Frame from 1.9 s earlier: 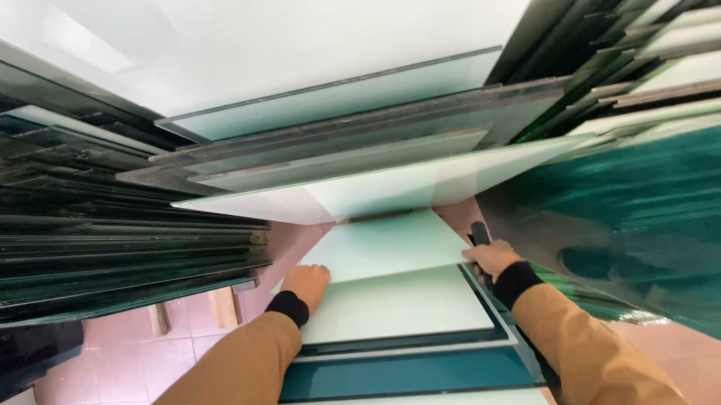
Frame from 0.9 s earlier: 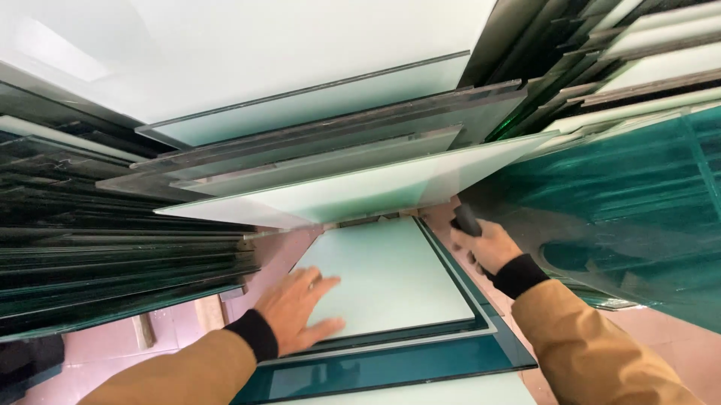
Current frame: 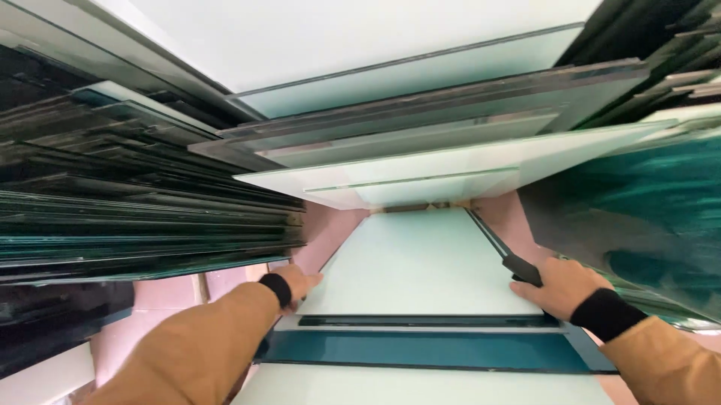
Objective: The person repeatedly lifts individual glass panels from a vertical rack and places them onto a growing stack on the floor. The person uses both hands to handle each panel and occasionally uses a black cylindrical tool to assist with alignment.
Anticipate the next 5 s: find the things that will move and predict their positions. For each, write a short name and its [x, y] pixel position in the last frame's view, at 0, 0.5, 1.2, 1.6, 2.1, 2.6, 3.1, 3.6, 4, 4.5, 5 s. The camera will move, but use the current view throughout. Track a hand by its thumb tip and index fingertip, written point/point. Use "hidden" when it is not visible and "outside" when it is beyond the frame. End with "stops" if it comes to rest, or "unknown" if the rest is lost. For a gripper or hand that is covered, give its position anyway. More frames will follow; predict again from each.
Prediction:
black rolled rubber grip pad: [522, 270] [520, 268] [515, 240] [519, 239] [568, 216] [542, 277] [537, 278] [543, 283] [541, 280] [542, 252] [535, 240]
medium frosted glass panel: [417, 261] [418, 261] [417, 253] [418, 250] [416, 223] [410, 186] stops
bunch of dark, frosted and blue glass panels: [422, 341] [422, 341] [422, 341] [422, 341] [422, 341] [434, 279] [427, 276] [422, 278] [421, 279] [416, 269] [419, 260]
left hand: [324, 275]/[302, 287] [342, 288]/[305, 286] [334, 267]/[325, 276] [333, 265]/[325, 275] [296, 242]/[300, 262] [361, 332]/[355, 294] [344, 282]/[335, 273] [322, 289]/[294, 295] [324, 280]/[294, 295] [325, 271]/[294, 272] [321, 271]/[293, 277]
right hand: [510, 286]/[546, 287] [505, 281]/[537, 276] [496, 258]/[516, 259] [499, 263]/[524, 264] [539, 234]/[549, 260] [528, 288]/[554, 293] [526, 289]/[535, 271] [522, 291]/[562, 310] [525, 287]/[560, 307] [511, 269]/[543, 277] [520, 256]/[544, 260]

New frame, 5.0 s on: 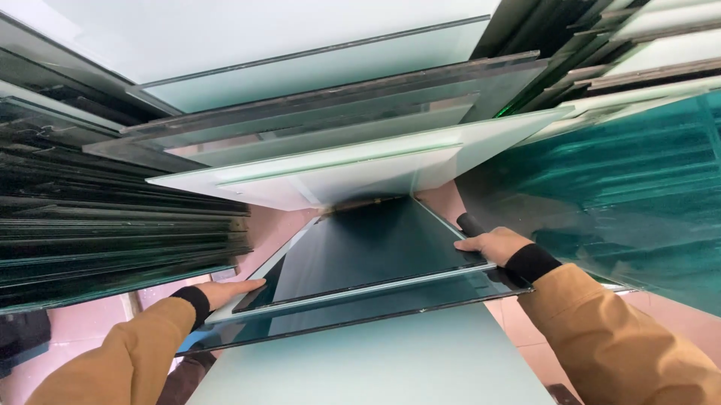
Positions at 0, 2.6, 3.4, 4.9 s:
black rolled rubber grip pad: [471, 227] [645, 356] [604, 206] [456, 270]
bunch of dark, frosted and blue glass panels: [363, 256] [342, 255] hidden hidden
large white glass panel: [366, 362] [345, 283] [314, 189] [342, 95]
grey-green translucent glass panel: hidden [357, 274] [357, 274] [371, 258]
right hand: [458, 244]/[480, 246] [635, 340]/[586, 306] [570, 189]/[685, 136] [442, 282]/[466, 287]

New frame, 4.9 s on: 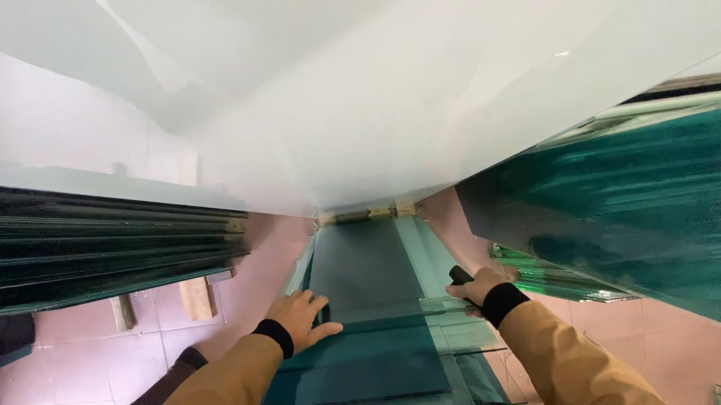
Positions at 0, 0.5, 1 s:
black rolled rubber grip pad: [462, 278] [465, 260] [467, 255]
left hand: [341, 328]/[324, 307] [335, 302]/[323, 281] [326, 298]/[331, 280]
right hand: [447, 290]/[471, 295] [450, 266]/[459, 269] [450, 260]/[460, 264]

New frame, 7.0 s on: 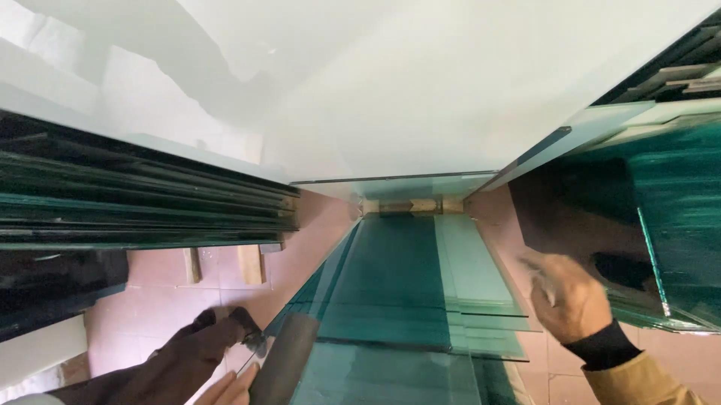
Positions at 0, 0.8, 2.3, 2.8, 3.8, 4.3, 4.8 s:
black rolled rubber grip pad: [284, 360] [265, 371] [330, 362] [325, 341] hidden hidden [15, 354]
dark teal glass panel: [377, 281] [357, 277] [551, 241] [578, 265] [651, 229] outside outside
clear glass panel: hidden hidden [408, 259] [408, 259] [408, 259] [408, 259] [391, 212]
left hand: outside/[259, 381] outside/[247, 370] outside/[313, 383] outside/[310, 361] unknown
right hand: [540, 279]/[521, 256] [400, 318]/[384, 300] [594, 283]/[629, 291] [665, 301]/[712, 322] outside [559, 338]/[571, 287] [432, 263]/[432, 246]

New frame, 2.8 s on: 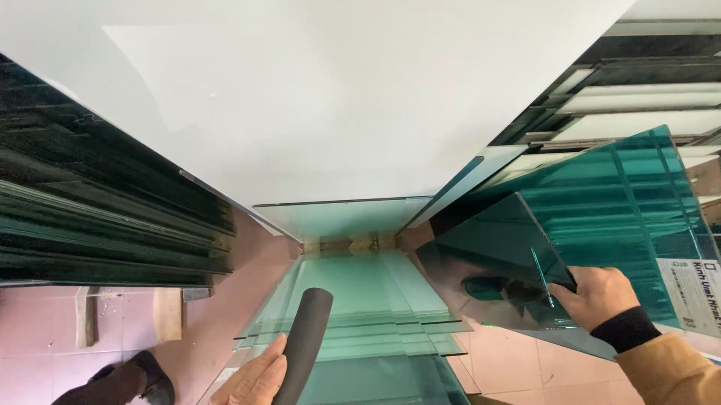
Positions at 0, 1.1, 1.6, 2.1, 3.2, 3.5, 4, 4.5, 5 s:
black rolled rubber grip pad: [304, 343] hidden hidden outside hidden hidden hidden hidden hidden
dark teal glass panel: [496, 264] [542, 226] [596, 222] stops
clear glass panel: [355, 290] [355, 290] [355, 290] [340, 242] [398, 250] [490, 265] [574, 296] [611, 316] [599, 289]
right hand: [551, 288]/[579, 298] [585, 269]/[596, 243] [494, 308]/[497, 268] [409, 245]/[406, 236] [538, 233]/[535, 254] [695, 291]/[661, 290] outside outside/[705, 391] outside/[697, 355]

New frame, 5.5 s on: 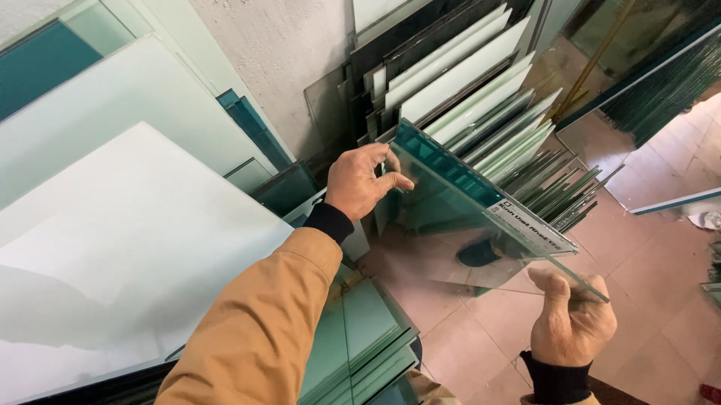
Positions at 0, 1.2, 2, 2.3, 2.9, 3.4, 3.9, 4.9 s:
black rolled rubber grip pad: hidden hidden outside outside outside [307, 249] [371, 206] [341, 180]
clear glass panel: [467, 242] hidden hidden hidden [468, 208] stops
clear glass panel: [358, 324] [358, 324] outside [239, 399] [314, 379] [426, 305] [440, 288] [422, 251]
left hand: [411, 181]/[395, 183] outside outside outside outside [368, 276]/[371, 320] [425, 245]/[413, 263] [398, 204]/[394, 216]
right hand: [555, 271]/[540, 280] [451, 344]/[452, 317] [302, 391]/outside [304, 358]/[298, 370] [406, 337]/[415, 340] [502, 338]/[527, 337] [489, 321]/[511, 331] [461, 277]/[466, 263]

